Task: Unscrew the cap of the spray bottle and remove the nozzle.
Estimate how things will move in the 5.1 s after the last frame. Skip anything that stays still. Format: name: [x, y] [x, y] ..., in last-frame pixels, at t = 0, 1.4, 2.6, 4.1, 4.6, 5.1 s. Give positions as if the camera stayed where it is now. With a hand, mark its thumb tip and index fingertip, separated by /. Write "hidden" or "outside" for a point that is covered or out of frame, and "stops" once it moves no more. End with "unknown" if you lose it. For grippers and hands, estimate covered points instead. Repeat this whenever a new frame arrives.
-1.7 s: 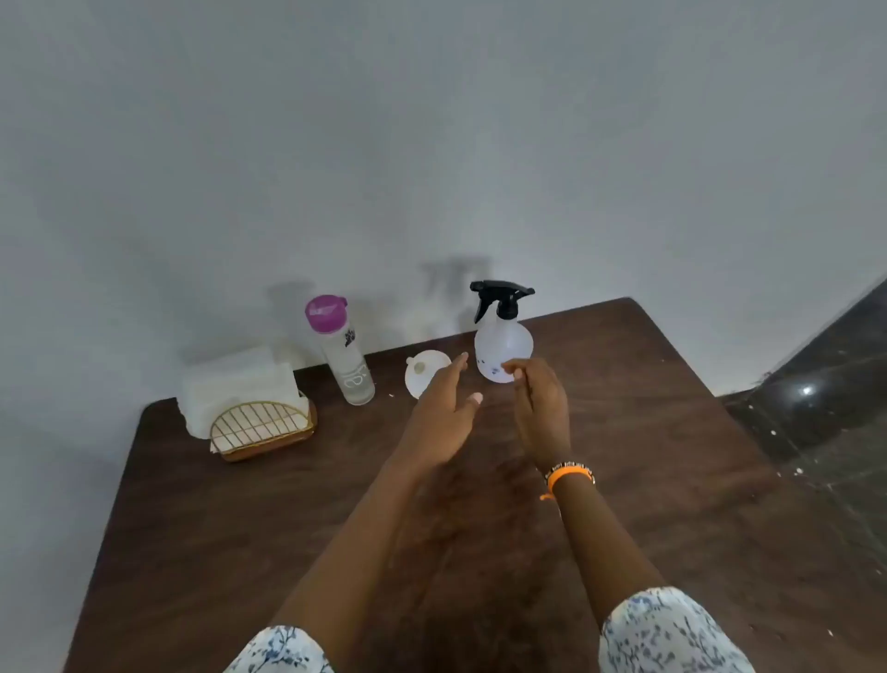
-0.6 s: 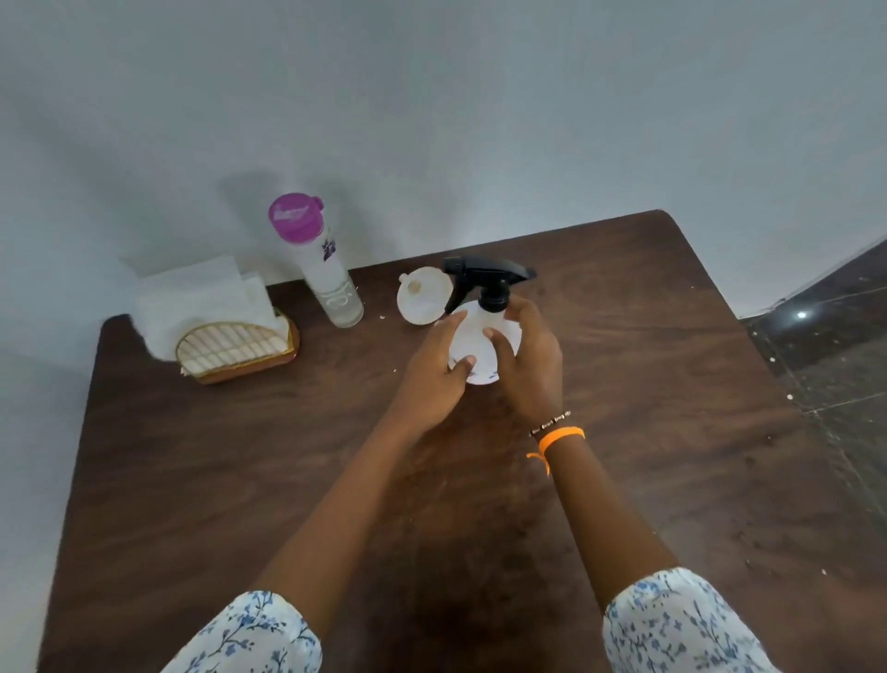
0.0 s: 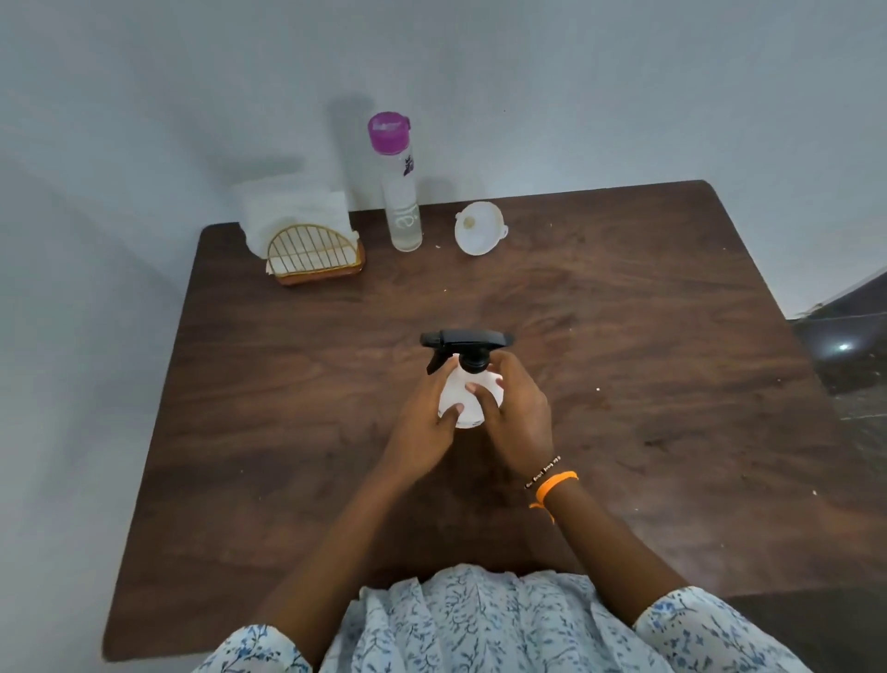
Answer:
black spray nozzle with tube: [468, 346] [467, 362] [473, 360] [522, 248] [582, 274] [570, 336]
left hand: [456, 399]/[452, 353] [475, 412]/[457, 361] [469, 412]/[454, 360] [472, 408]/[451, 363] [469, 408]/[452, 369] [471, 413]/[455, 371]
right hand: [472, 380]/[480, 356] [465, 389]/[460, 344] [450, 396]/[475, 349] [501, 282]/[502, 240] [560, 305]/[552, 288] [557, 364]/[555, 356]

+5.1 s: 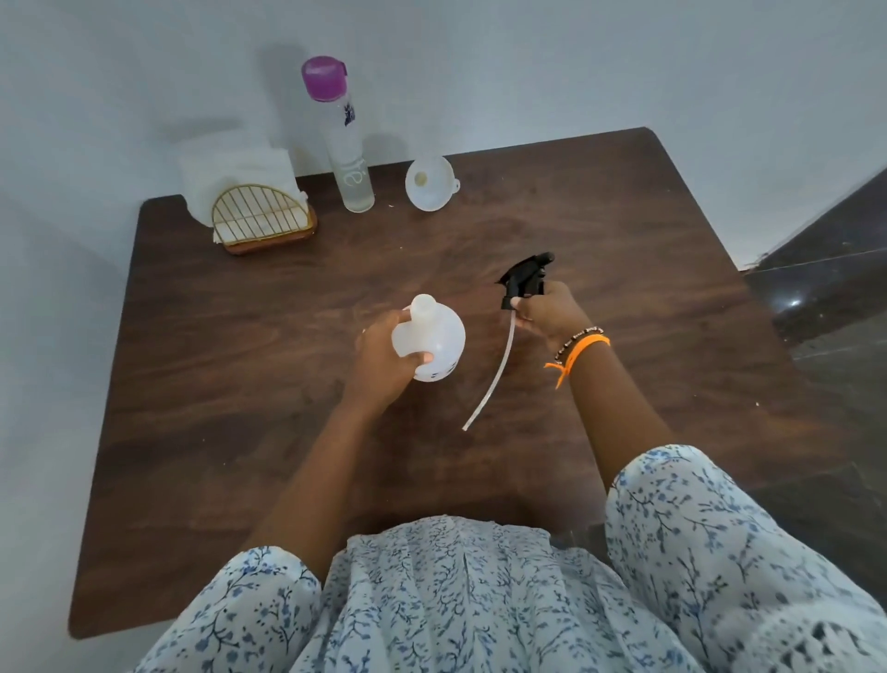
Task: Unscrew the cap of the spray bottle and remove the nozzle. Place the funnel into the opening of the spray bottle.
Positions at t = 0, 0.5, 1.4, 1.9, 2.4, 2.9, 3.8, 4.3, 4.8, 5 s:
black spray nozzle with tube: [524, 278] [508, 301] [503, 323] stops
white plastic funnel: [430, 183] [430, 183] [430, 183] [430, 183] [424, 195] [438, 198] [432, 276] [420, 283] [421, 281] [433, 289]
left hand: [431, 357]/[412, 318] [429, 356]/[414, 318] [401, 334]/[399, 291] [401, 239]/[403, 223] [398, 214]/[398, 200] [394, 259]/[393, 234] [434, 320]/[426, 299] [429, 321]/[426, 313] [419, 310]/[408, 285] [424, 318]/[416, 285]
right hand: [513, 304]/[511, 298] [510, 321]/[519, 309] [477, 275]/[465, 272] [449, 187]/[443, 173] [443, 182]/[441, 181] [459, 193]/[456, 180] [463, 253]/[451, 243] [452, 259]/[446, 251] [466, 218]/[452, 236] [470, 195]/[450, 220]

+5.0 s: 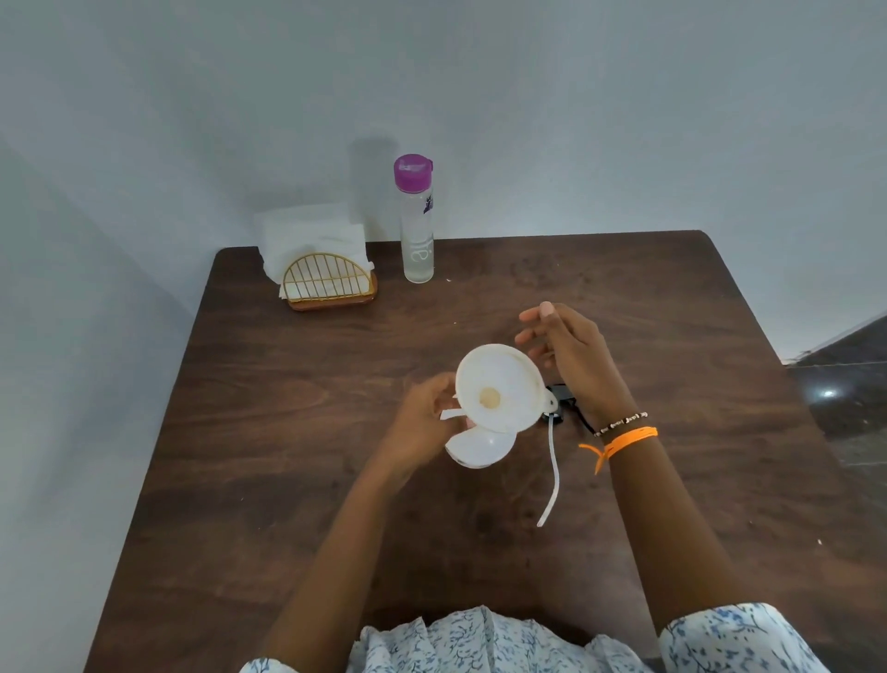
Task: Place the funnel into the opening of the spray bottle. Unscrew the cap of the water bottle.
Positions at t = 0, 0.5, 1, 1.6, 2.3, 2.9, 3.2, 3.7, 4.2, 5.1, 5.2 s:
clear water bottle: [417, 233] [417, 233] [417, 231] [447, 151] [488, 94] [511, 98] [535, 99] [492, 94] [496, 105] [492, 100] [500, 102]
purple bottle cap: [413, 172] [413, 172] [414, 171] [453, 20] outside outside outside outside outside outside outside
left hand: [484, 412]/[478, 376] [433, 310]/[434, 290] [412, 270]/[411, 249] [469, 205]/[426, 162] [539, 168]/[455, 93] [560, 172]/[487, 102] [565, 184]/[505, 103] [538, 174]/[473, 95] [542, 184]/[479, 103] [542, 173]/[469, 90] [544, 177]/[476, 91]
right hand: [547, 303]/[521, 321] [477, 277]/[470, 273] [412, 229]/[422, 200] [439, 117]/[455, 97] outside outside outside outside outside outside outside

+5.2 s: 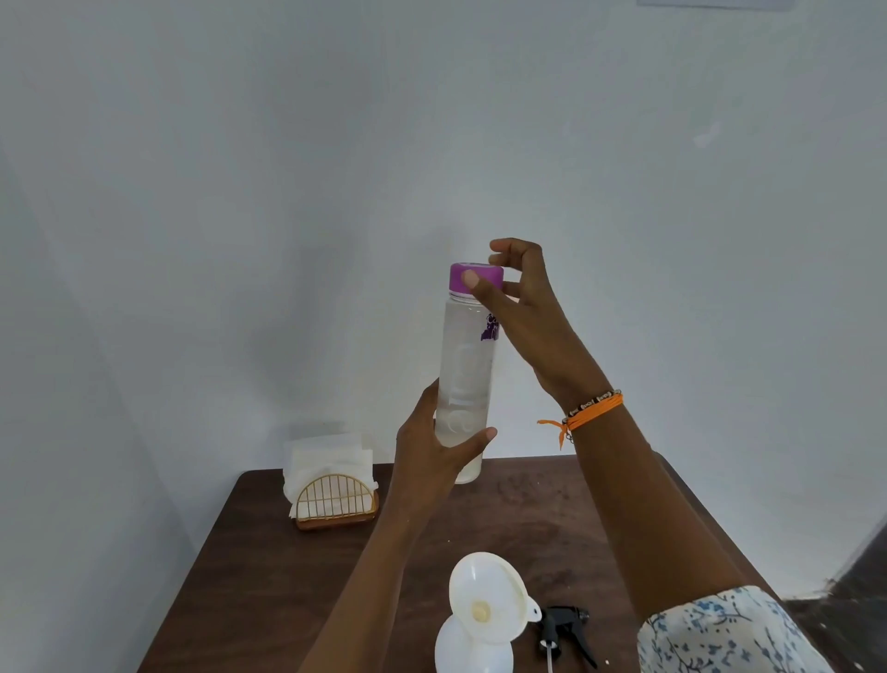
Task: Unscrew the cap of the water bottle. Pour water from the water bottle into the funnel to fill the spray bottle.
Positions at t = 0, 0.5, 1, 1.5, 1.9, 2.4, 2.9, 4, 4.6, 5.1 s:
clear water bottle: [467, 382] [466, 378] [464, 377] [455, 376] [452, 374] [449, 370] [459, 368] [481, 388] [478, 402] [481, 405]
purple bottle cap: [475, 278] [473, 274] [467, 273] [458, 270] [450, 266] [443, 260] [476, 250] [544, 494] [572, 658] outside
left hand: [495, 422]/[453, 376] [494, 418]/[449, 371] [495, 417]/[448, 371] [490, 417]/[440, 369] [486, 412]/[437, 367] [480, 412]/[433, 366] [489, 417]/[442, 367] [515, 446]/[472, 393] [511, 471]/[467, 422] [515, 472]/[469, 421]
right hand: [469, 271]/[492, 241] [458, 277]/[500, 234] [456, 273]/[500, 233] [448, 280]/[496, 232] [452, 272]/[493, 225] [444, 262]/[461, 226] [486, 248]/[473, 241] [539, 497]/[542, 475] [570, 672]/[579, 634] outside/[572, 658]

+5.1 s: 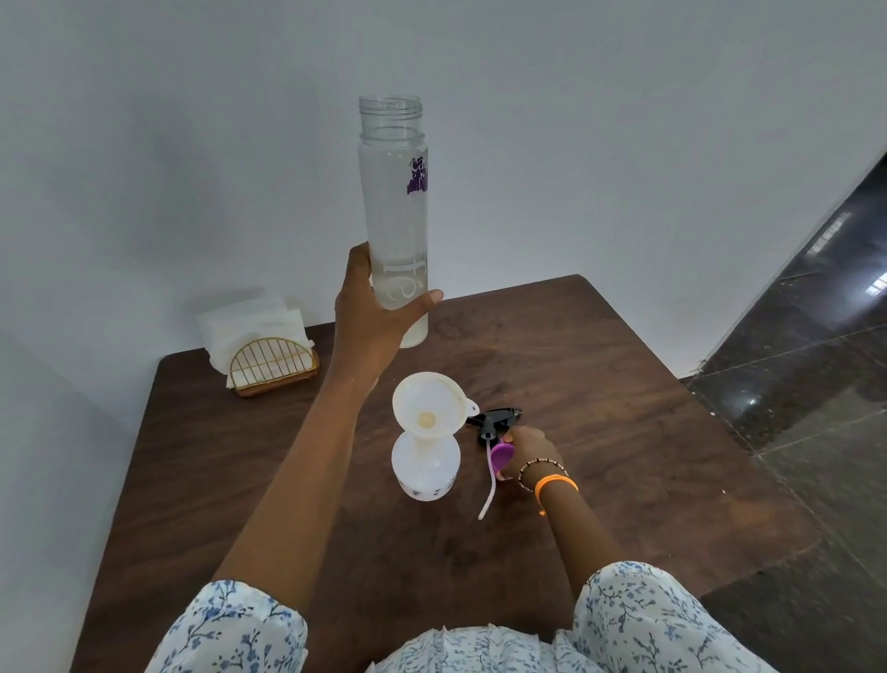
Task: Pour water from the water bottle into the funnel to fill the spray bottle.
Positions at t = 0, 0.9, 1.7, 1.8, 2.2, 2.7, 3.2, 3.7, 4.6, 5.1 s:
clear water bottle: [396, 222] [399, 217] [479, 265] [488, 285] [497, 364] [503, 406] [525, 418] [527, 414] [517, 396] [518, 393]
left hand: [442, 288]/[387, 244] [447, 275]/[390, 230] [456, 372]/[406, 298] [458, 401]/[415, 327] [463, 434]/[415, 363] [456, 436]/[411, 366] [462, 436]/[415, 369] [462, 433]/[409, 370] stops
right hand: [502, 475]/[509, 444] [391, 184]/[420, 137] [440, 224]/[462, 188] [449, 249]/[469, 213] [459, 343]/[476, 306] [460, 412]/[475, 358] [477, 427]/[479, 370] [476, 424]/[479, 371] [470, 413]/[462, 363] [472, 411]/[459, 362]

